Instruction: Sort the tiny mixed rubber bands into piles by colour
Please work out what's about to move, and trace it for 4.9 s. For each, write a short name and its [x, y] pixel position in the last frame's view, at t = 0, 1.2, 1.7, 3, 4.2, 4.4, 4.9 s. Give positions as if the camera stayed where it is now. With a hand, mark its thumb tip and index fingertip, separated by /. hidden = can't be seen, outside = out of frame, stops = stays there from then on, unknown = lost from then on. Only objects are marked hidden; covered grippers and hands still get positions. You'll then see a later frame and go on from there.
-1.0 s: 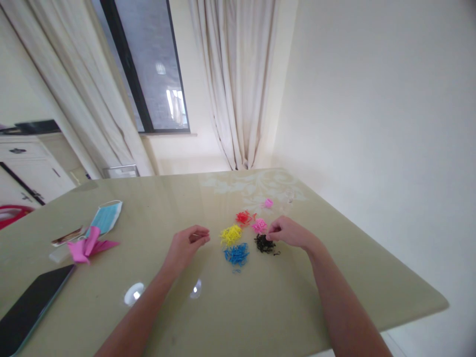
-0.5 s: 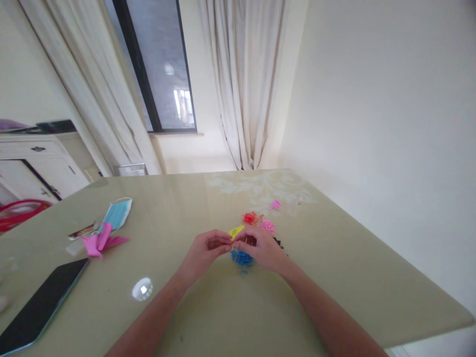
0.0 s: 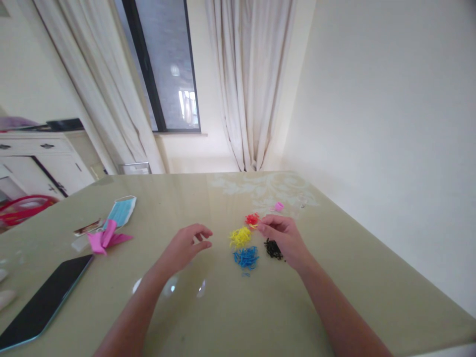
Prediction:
left hand: [211, 245]/[211, 240] [232, 246]/[231, 243] [224, 234]/[222, 242] [208, 237]/[208, 246] [211, 232]/[210, 238] stops
right hand: [255, 227]/[255, 231] [235, 245]/[233, 243] [254, 226]/[253, 226] [280, 211]/[294, 223] [275, 217]/[282, 228] [275, 216]/[281, 228] [276, 212]/[280, 225]

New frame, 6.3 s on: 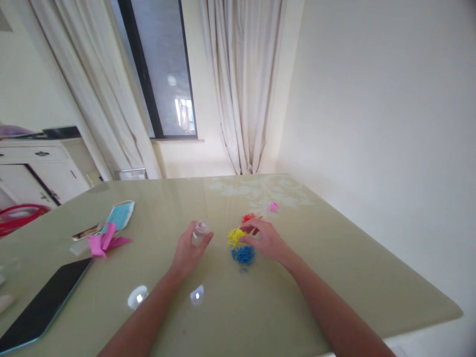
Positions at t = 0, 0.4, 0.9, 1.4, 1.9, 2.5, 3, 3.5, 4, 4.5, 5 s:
small clear jar: [199, 233] [210, 236] [206, 230] [208, 234] [211, 237] [213, 240] [215, 240] [222, 244] stops
left hand: [211, 229]/[205, 229] [214, 236]/[209, 237] [213, 232]/[208, 225] [213, 235]/[211, 227] [215, 239]/[214, 232] [214, 240]/[216, 233] [213, 242]/[217, 234] [224, 247]/[225, 236] stops
right hand: [238, 239]/[240, 230] [245, 261]/[242, 255] [246, 253]/[245, 244] [245, 259]/[241, 258] [246, 249]/[243, 251] [244, 244]/[243, 246] [242, 241]/[241, 242] [232, 234]/[231, 234] [234, 236]/[225, 238] stops

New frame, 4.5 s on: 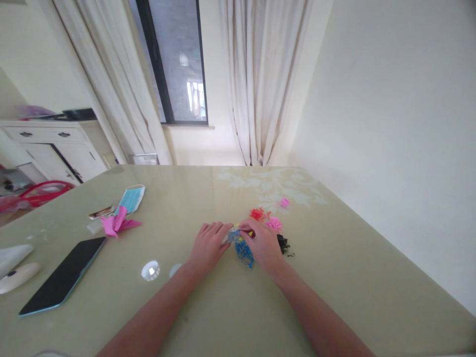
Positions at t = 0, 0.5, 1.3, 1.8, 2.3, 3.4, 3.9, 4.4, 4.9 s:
small clear jar: [231, 235] [228, 237] [216, 229] [220, 233] [229, 236] stops
bunch of blue rubber bands: [243, 249] [243, 251] [244, 251] [243, 246] [240, 242] [237, 241] [237, 241] [237, 244] [228, 239]
left hand: [228, 239]/[232, 229] [230, 239]/[233, 230] [223, 227]/[219, 223] [218, 232]/[224, 226] [224, 237]/[232, 230] [226, 239]/[232, 229] [229, 239]/[232, 230] stops
right hand: [241, 231]/[237, 230] [240, 230]/[234, 232] [247, 260]/[243, 255] [252, 243]/[248, 247] [240, 236]/[235, 235] [238, 231]/[236, 232] [239, 229]/[236, 230] [240, 229]/[235, 228] [239, 233]/[234, 233]

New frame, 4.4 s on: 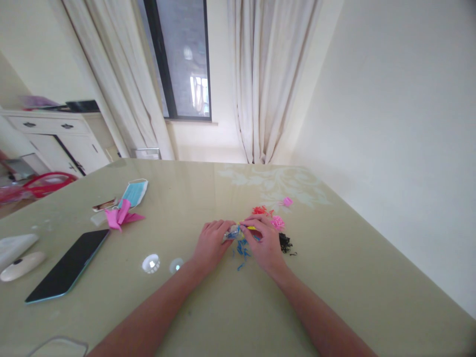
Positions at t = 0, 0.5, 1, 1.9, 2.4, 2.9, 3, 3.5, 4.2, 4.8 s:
small clear jar: [232, 233] [231, 232] [232, 232] [222, 224] [228, 229] [231, 231] [231, 231] [230, 230] [229, 229] [223, 227]
bunch of blue rubber bands: [240, 241] [230, 235] [230, 235] [218, 229] [224, 233] [231, 232] [230, 233] [229, 232] [225, 234] [219, 232]
left hand: [231, 237]/[235, 227] [232, 237]/[235, 228] [233, 237]/[236, 227] [229, 226]/[226, 218] [224, 232]/[232, 221] [226, 233]/[234, 223] [225, 233]/[233, 223] [223, 233]/[230, 223] [235, 234]/[235, 225] [233, 228]/[230, 222]
right hand: [244, 226]/[238, 225] [242, 231]/[237, 230] [244, 226]/[242, 222] [242, 251]/[237, 252] [246, 230]/[242, 228] [238, 229]/[238, 231] [238, 229]/[236, 232] [237, 236]/[238, 226] [243, 229]/[246, 216] [257, 239]/[256, 235]

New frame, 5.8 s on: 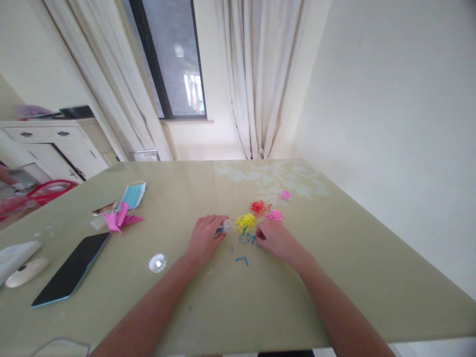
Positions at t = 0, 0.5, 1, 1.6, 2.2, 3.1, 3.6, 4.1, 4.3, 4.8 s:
right hand: [261, 237]/[260, 242] [243, 235]/[242, 237] [244, 228]/[242, 227] [244, 240]/[241, 240] [241, 239]/[239, 241] [241, 224]/[235, 224] [251, 238]/[250, 236] [257, 229]/[256, 232] [258, 229]/[256, 233] [251, 225]/[248, 227]

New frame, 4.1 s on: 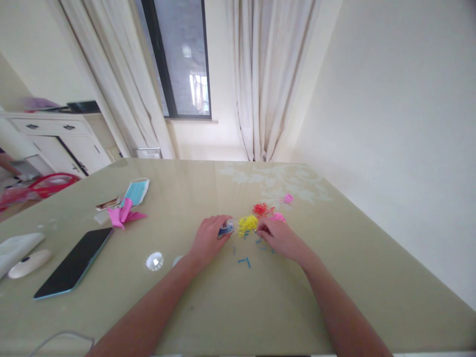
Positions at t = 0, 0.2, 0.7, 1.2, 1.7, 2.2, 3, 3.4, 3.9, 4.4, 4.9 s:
small clear jar: [227, 228] [228, 229] [230, 231] [232, 232] [226, 226] [226, 226] [220, 222] [224, 226] [224, 226] [230, 232] [235, 235]
bunch of blue rubber bands: [223, 231] [225, 232] [226, 234] [230, 235] [223, 229] [223, 230] [217, 227] [220, 229] [220, 230] [225, 236] [232, 238]
right hand: [259, 232]/[258, 234] [260, 232]/[258, 236] [254, 227]/[250, 229] [242, 232]/[241, 228] [240, 258]/[231, 248] [241, 234]/[239, 236] [248, 259]/[244, 258] [256, 244]/[252, 243] [263, 244]/[258, 240] [259, 235]/[257, 238] [241, 232]/[243, 235]

